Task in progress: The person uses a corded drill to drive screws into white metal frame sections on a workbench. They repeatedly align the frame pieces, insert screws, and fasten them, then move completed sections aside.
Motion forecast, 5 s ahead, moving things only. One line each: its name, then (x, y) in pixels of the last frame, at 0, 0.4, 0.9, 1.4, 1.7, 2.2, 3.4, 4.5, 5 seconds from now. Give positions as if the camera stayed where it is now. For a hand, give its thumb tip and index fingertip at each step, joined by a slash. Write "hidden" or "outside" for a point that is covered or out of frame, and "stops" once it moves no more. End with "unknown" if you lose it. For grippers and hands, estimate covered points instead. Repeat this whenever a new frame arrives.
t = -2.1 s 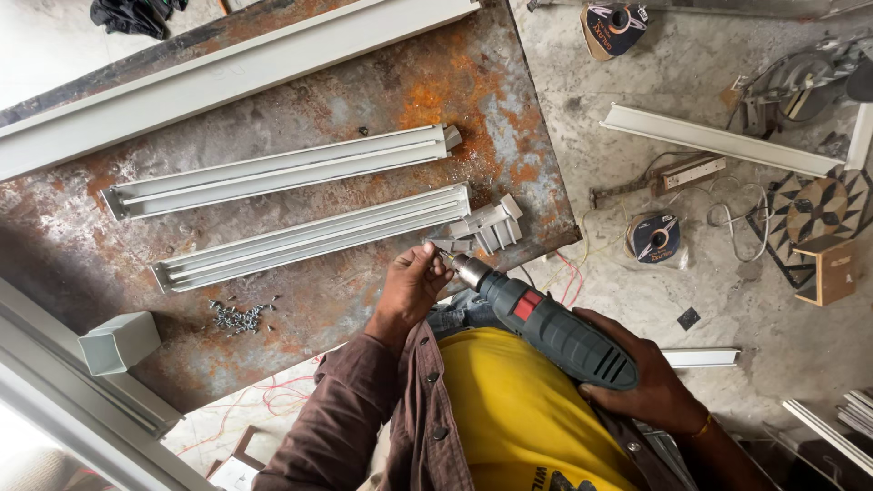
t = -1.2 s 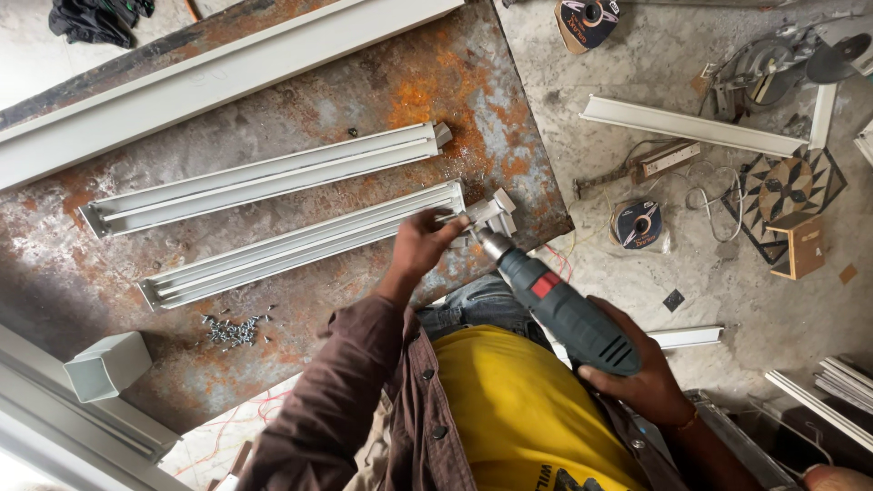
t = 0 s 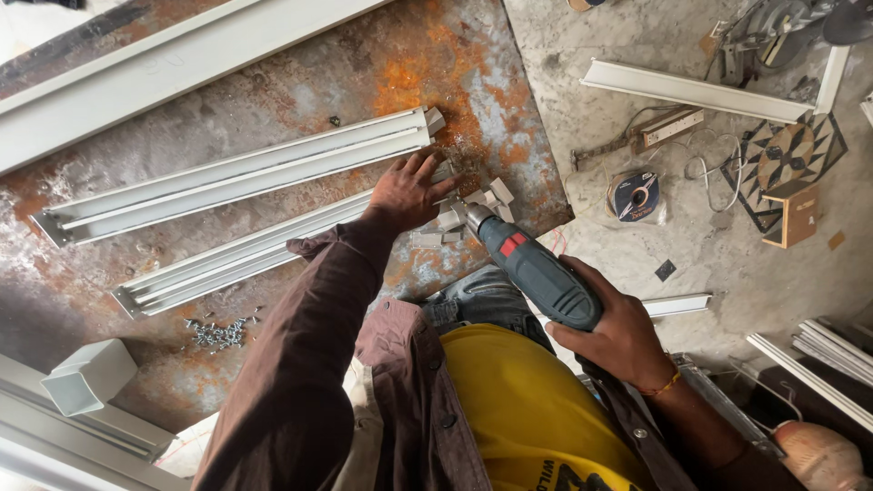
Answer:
teal corded drill: (532, 269) (515, 254) (502, 249) (480, 237) (476, 237) (498, 236) (553, 186) (514, 183) (514, 183)
short white frame section with narrow grooves: (284, 247) (282, 246) (282, 246) (273, 246) (269, 247) (277, 249) (302, 239) stops
small flat metal end plate: hidden hidden hidden hidden hidden hidden (486, 276) (439, 110) (433, 114)
left hand: (436, 198)/(465, 175) (436, 200)/(462, 179) (441, 197)/(461, 179) (445, 192)/(462, 179) (448, 192)/(465, 181) (450, 200)/(467, 166) (454, 271)/(455, 270) (358, 155)/(360, 109) (355, 145)/(361, 108)
right hand: (553, 327)/(564, 259) (535, 312)/(548, 243) (526, 308)/(536, 231) (512, 313)/(510, 214) (513, 315)/(501, 215) (553, 301)/(511, 209) (556, 235)/(561, 184) (444, 131)/(458, 111) (450, 124)/(449, 113)

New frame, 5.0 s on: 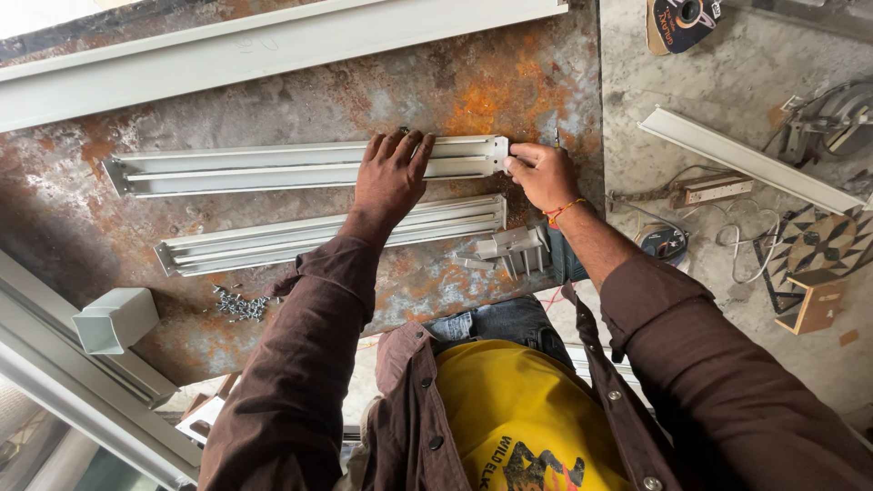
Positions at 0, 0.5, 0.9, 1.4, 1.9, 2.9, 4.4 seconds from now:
teal corded drill: (567, 248) (567, 248) (567, 248) (567, 248) (583, 262) (594, 428) (586, 437)
short white frame section with wide channels: (306, 166) (306, 167) (310, 170) (312, 187) stops
small flat metal end plate: (501, 154) (499, 155) (500, 158) (501, 183) stops
small screw: hidden hidden hidden hidden hidden (311, 316) (468, 266)
left hand: (414, 165)/(430, 132) (416, 163)/(431, 132) (423, 169)/(435, 134) (378, 278)/(348, 256) (297, 331)/(277, 333) (314, 321)/(314, 307) (454, 257)/(461, 274)
right hand: (510, 163)/(511, 151) (503, 161)/(504, 151) (503, 161)/(504, 153) (562, 224)/(584, 194) (579, 254)/(608, 230) (609, 428)/(598, 357) (588, 463)/(606, 388)

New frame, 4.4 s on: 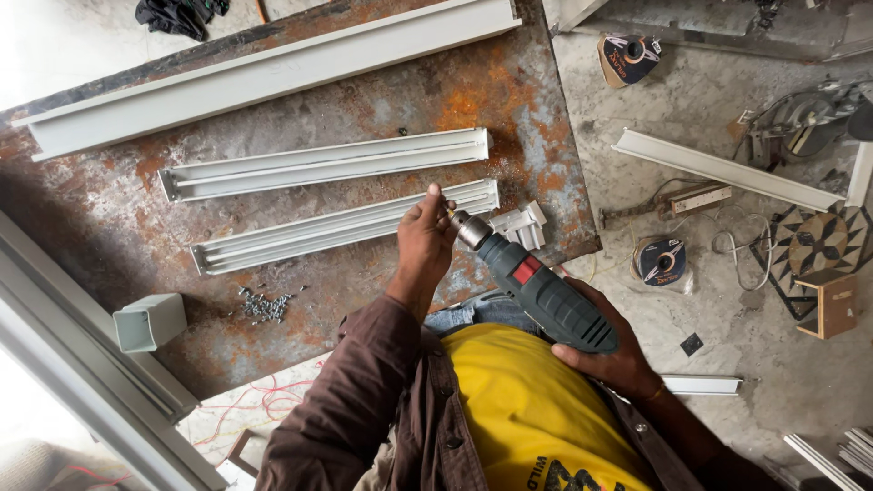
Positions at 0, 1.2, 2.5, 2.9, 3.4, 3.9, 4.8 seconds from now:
teal corded drill: (542, 291) (503, 174) (485, 145) (485, 143) (505, 158) (566, 270) (594, 356)
short white frame section with wide channels: (327, 164) (304, 177) (299, 177) (300, 182) (293, 179) (324, 191) (324, 191)
left hand: (429, 191)/(436, 206) (458, 175)/(484, 155) (463, 166)/(483, 152) (466, 163)/(483, 156) (459, 176)/(478, 127) (397, 237)/(400, 231) (434, 261)/(440, 258)
right hand: (562, 353)/(570, 286) (519, 237)/(544, 186) (516, 218)/(518, 141) (532, 210)/(512, 137) (542, 232)/(539, 155) (587, 337)/(599, 267) (624, 397)/(609, 320)

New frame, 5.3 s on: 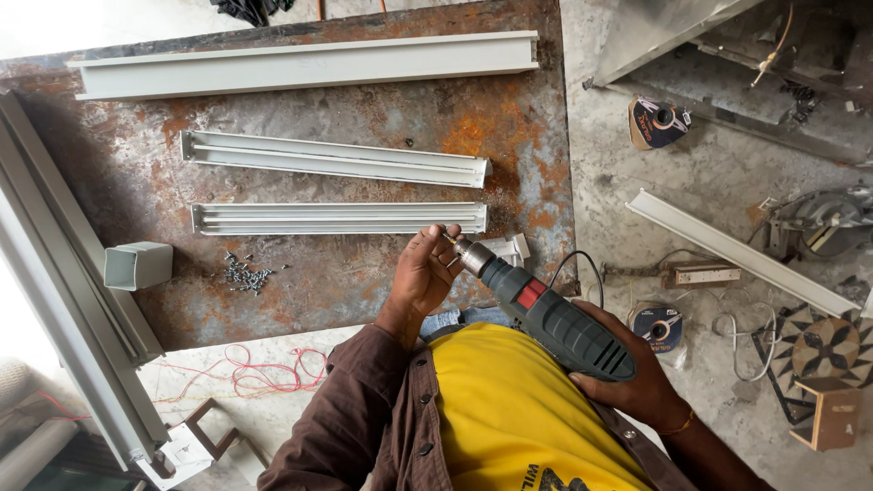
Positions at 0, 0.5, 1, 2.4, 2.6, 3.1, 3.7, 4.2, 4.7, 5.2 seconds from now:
teal corded drill: (552, 315) (596, 291) (584, 257) (530, 147) (530, 148) (538, 147) (532, 145) (558, 164) (568, 182) (539, 169)
small flat metal end plate: (483, 173) (483, 173) (483, 173) (506, 178) (508, 180) (509, 179) (506, 173) (506, 168) (502, 171) (497, 169)
small screw: (443, 233) (510, 189) (504, 170) hidden hidden hidden hidden hidden hidden hidden
left hand: (431, 229)/(441, 232) (427, 191)/(435, 147) (420, 182)/(429, 139) (467, 171)/(475, 153) (467, 171)/(475, 155) (468, 171)/(475, 154) (466, 176)/(478, 149) (465, 171)/(472, 164) (464, 182)/(460, 162) (417, 182)/(400, 136)
right hand: (577, 380)/(577, 306) (596, 353)/(622, 292) (585, 313)/(610, 255) (546, 176)/(538, 118) (553, 177)/(539, 119) (578, 167)/(540, 116) (562, 169)/(530, 111) (628, 166)/(551, 144) (572, 218)/(585, 169) (548, 205)/(543, 164)

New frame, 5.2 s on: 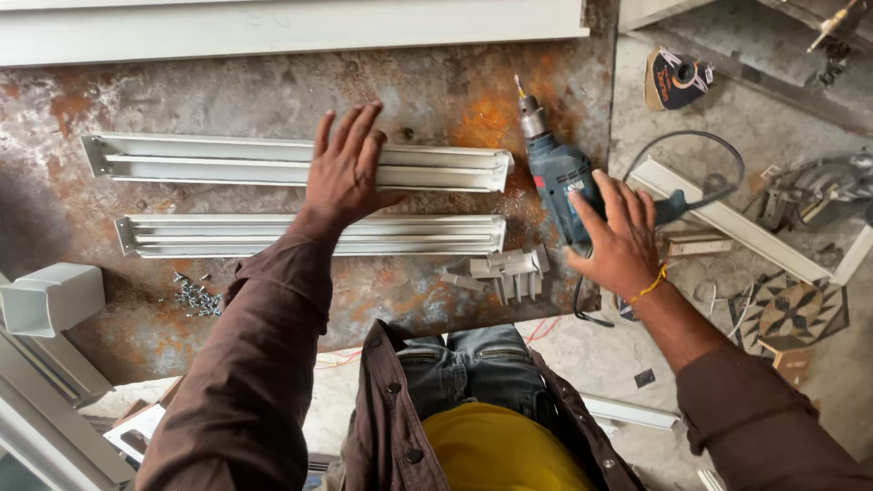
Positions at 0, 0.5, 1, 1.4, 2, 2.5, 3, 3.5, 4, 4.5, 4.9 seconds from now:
teal corded drill: (566, 191) (576, 157) stops
short white frame section with wide channels: (297, 164) (260, 154) (263, 152) (288, 157) (356, 226) (309, 277) (302, 240) (319, 220) (349, 265) (370, 279) (355, 302)
short white frame section with narrow grooves: (311, 235) (311, 235) (311, 235) (311, 235) (311, 235) (311, 235) (311, 235) (311, 235) (349, 271) (368, 286) (354, 307)
left hand: (408, 196)/(382, 129) (406, 177)/(367, 107) (409, 176)/(373, 110) (415, 190)/(381, 118) (395, 209)/(423, 183) (382, 264)/(385, 235) (363, 237)/(359, 216) (372, 244)/(343, 244) (383, 250)/(368, 225) (403, 256)/(392, 234) (383, 268)/(373, 242)
right hand: (575, 240)/(576, 194) (453, 158)/(449, 152) (450, 158)/(441, 150) (495, 148)/(495, 138) (545, 240)/(564, 181) (485, 262)/(450, 216) (467, 237)/(434, 194) (468, 226)/(448, 179) (505, 301)/(510, 240) (531, 326)/(529, 266) (524, 335)/(518, 278)

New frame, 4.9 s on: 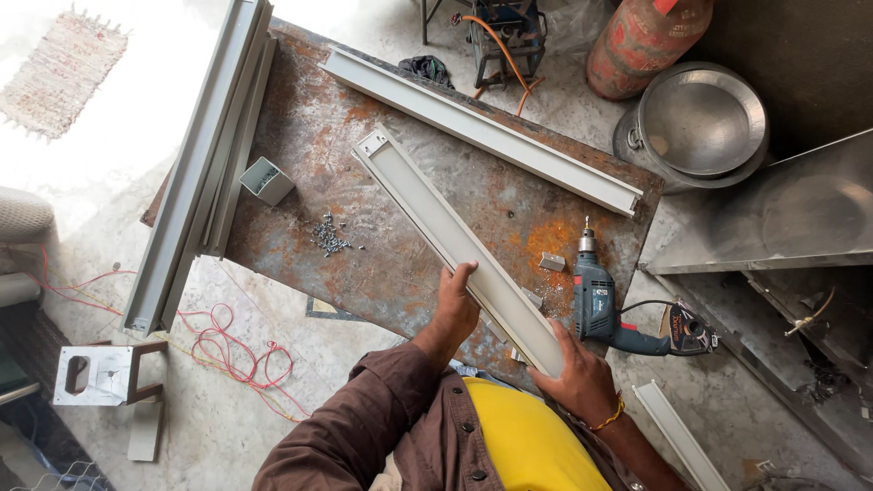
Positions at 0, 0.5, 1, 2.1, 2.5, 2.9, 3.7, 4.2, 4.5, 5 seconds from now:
short white frame section with wide channels: (462, 254) (450, 242) (336, 86) (211, 51) (252, 72) stops
short white frame section with narrow grooves: (454, 261) (444, 249) (335, 99) (242, 95) (228, 103) (228, 103) (228, 103) (228, 103) (228, 103) hidden
long white frame section with flat channel: (480, 131) (480, 131) (480, 131) (480, 131) (480, 131) (480, 131) (518, 158) (506, 253) (508, 250) (484, 158)
long white frame section with narrow grooves: hidden hidden hidden hidden hidden hidden (509, 165) (495, 269) (497, 267) (445, 243)
left hand: (471, 264)/(466, 255) (456, 250)/(469, 241) (401, 179)/(349, 160) (248, 188)/(208, 165) (234, 195)/(166, 160) (413, 191)/(410, 148) (481, 158)/(509, 131) (454, 239)/(494, 214) (457, 229)/(502, 201) (462, 149)/(490, 153)
right hand: (533, 372)/(554, 316) (517, 375)/(534, 305) (411, 297)/(433, 234) (472, 332)/(511, 310) (461, 341)/(491, 317) (479, 365)/(500, 346) (529, 318)/(535, 305) (535, 320)/(560, 288) (580, 322)/(579, 301) (528, 321)/(529, 311)

